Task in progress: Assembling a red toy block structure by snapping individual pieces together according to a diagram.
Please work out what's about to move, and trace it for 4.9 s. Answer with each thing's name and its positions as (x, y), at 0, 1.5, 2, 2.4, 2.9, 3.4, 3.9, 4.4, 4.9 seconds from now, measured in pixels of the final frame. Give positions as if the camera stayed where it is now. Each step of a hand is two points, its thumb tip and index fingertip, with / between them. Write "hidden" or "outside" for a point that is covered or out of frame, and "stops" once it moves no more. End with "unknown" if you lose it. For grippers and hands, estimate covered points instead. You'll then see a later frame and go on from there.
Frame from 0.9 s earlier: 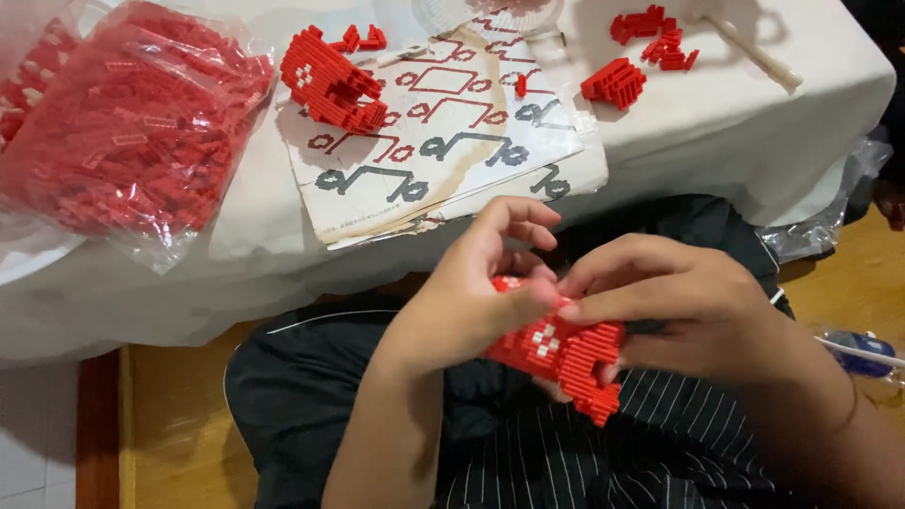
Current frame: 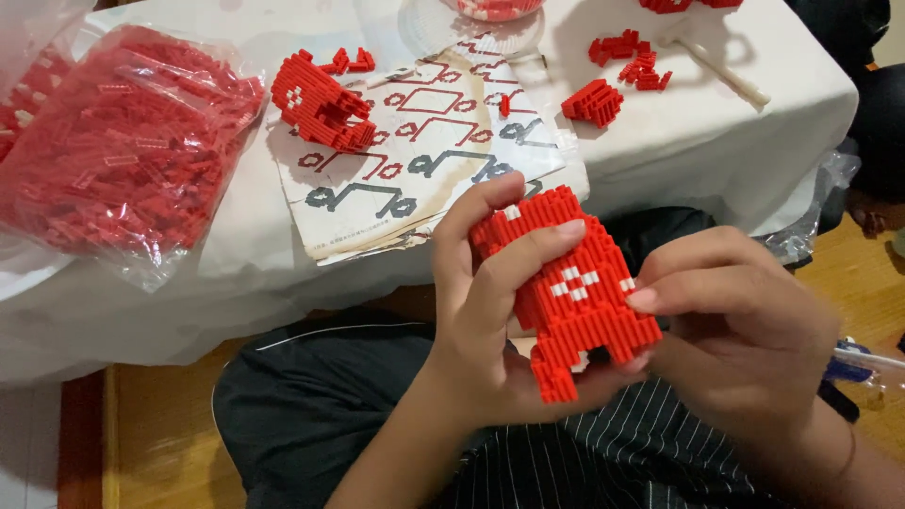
large red block structure with white flower patterns: (566, 287) (514, 267) (497, 232) (486, 282) (528, 254) (540, 335) (539, 337) (532, 336) (534, 345)
small plain red block section: (593, 103) (593, 103) (606, 88) (612, 286) (650, 264) (691, 315) (665, 333) (655, 341) (651, 356)
left hand: (643, 362)/(570, 232) (534, 286)/(538, 224) (482, 257)/(482, 196) (565, 393)/(412, 225) (522, 334)/(471, 248) (597, 414)/(487, 277) (583, 443)/(530, 275) (591, 435)/(539, 282) (597, 444)/(551, 305)
right hand: (613, 336)/(640, 300) (626, 120)/(657, 76) (589, 104)/(605, 85) (614, 340)/(601, 228) (633, 320)/(665, 205) (686, 373)/(688, 239) (691, 389)/(651, 261) (682, 398)/(631, 277) (655, 400)/(635, 299)

